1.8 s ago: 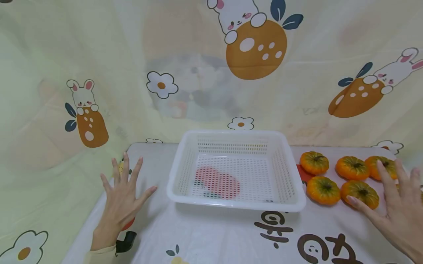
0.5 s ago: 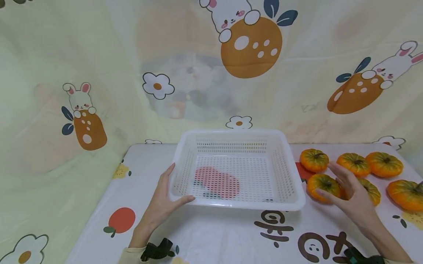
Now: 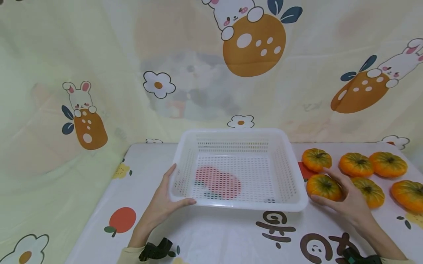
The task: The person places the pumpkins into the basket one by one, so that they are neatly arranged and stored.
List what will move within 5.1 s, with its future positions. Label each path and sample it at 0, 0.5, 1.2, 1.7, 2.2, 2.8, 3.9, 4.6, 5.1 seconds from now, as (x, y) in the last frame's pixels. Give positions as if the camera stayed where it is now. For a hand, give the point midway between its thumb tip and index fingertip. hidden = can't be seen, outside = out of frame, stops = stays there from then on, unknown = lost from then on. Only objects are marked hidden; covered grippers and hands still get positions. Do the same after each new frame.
small orange pumpkin: (324, 188) (324, 188) (324, 188) (324, 188) (329, 188) (329, 171) (226, 159) (206, 164) (199, 175)
right hand: (321, 177) (320, 180) (320, 182) (320, 181) (326, 180) (323, 165) (225, 161) (206, 166) (201, 177)

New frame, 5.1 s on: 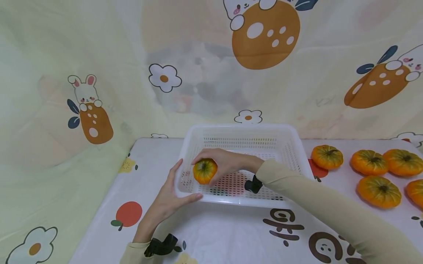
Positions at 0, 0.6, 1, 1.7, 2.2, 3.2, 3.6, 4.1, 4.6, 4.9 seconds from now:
small orange pumpkin: (205, 171) (204, 180) (205, 180) (205, 180) (206, 181) stops
right hand: (207, 174) (207, 183) (208, 185) (208, 183) (209, 184) (230, 161) (278, 141) (331, 124) (335, 131) (332, 138)

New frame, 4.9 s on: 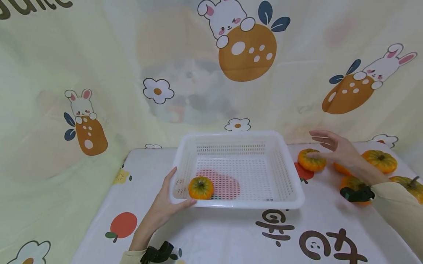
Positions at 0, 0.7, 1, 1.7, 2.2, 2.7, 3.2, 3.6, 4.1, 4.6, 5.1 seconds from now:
small orange pumpkin: (312, 161) (312, 160) (312, 159) (311, 159) (311, 158) (310, 150) (303, 135) (271, 128) (233, 136) (217, 151) (208, 157)
right hand: (314, 141) (310, 148) (309, 151) (309, 154) (310, 154) (309, 146) (300, 131) (268, 128) (232, 139) (217, 154) (210, 159)

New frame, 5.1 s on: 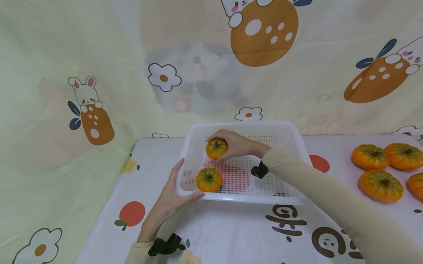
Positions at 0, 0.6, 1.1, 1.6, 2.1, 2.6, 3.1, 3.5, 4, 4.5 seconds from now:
small orange pumpkin: (217, 149) (209, 156) (209, 155) (210, 154) (210, 155) stops
right hand: (219, 151) (211, 158) (212, 156) (212, 156) (213, 157) (221, 150) (245, 153) (303, 150) (375, 162) (396, 166)

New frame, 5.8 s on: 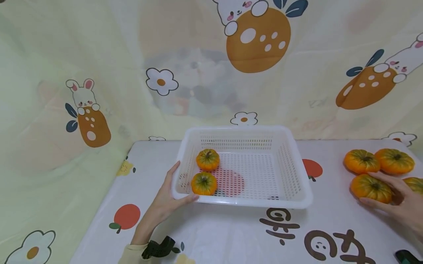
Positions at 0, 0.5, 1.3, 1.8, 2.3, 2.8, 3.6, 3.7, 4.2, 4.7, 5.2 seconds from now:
small orange pumpkin: (371, 189) (372, 189) (371, 182) (332, 153) (267, 152) (240, 161) (233, 174) (232, 177) (231, 180) stops
right hand: (369, 179) (372, 182) (369, 171) (327, 150) (265, 153) (240, 164) (234, 179) (234, 181) stops

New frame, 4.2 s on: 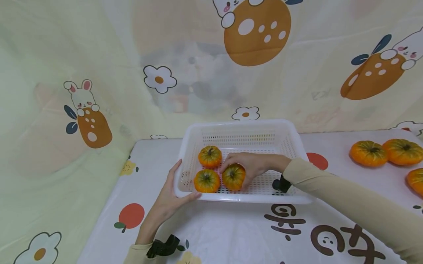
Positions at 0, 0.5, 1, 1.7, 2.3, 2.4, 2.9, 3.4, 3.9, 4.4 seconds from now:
right hand: (236, 181) (236, 180) (235, 180) (238, 176) (265, 164) (275, 160) (344, 147) (372, 138) (371, 139) (367, 142)

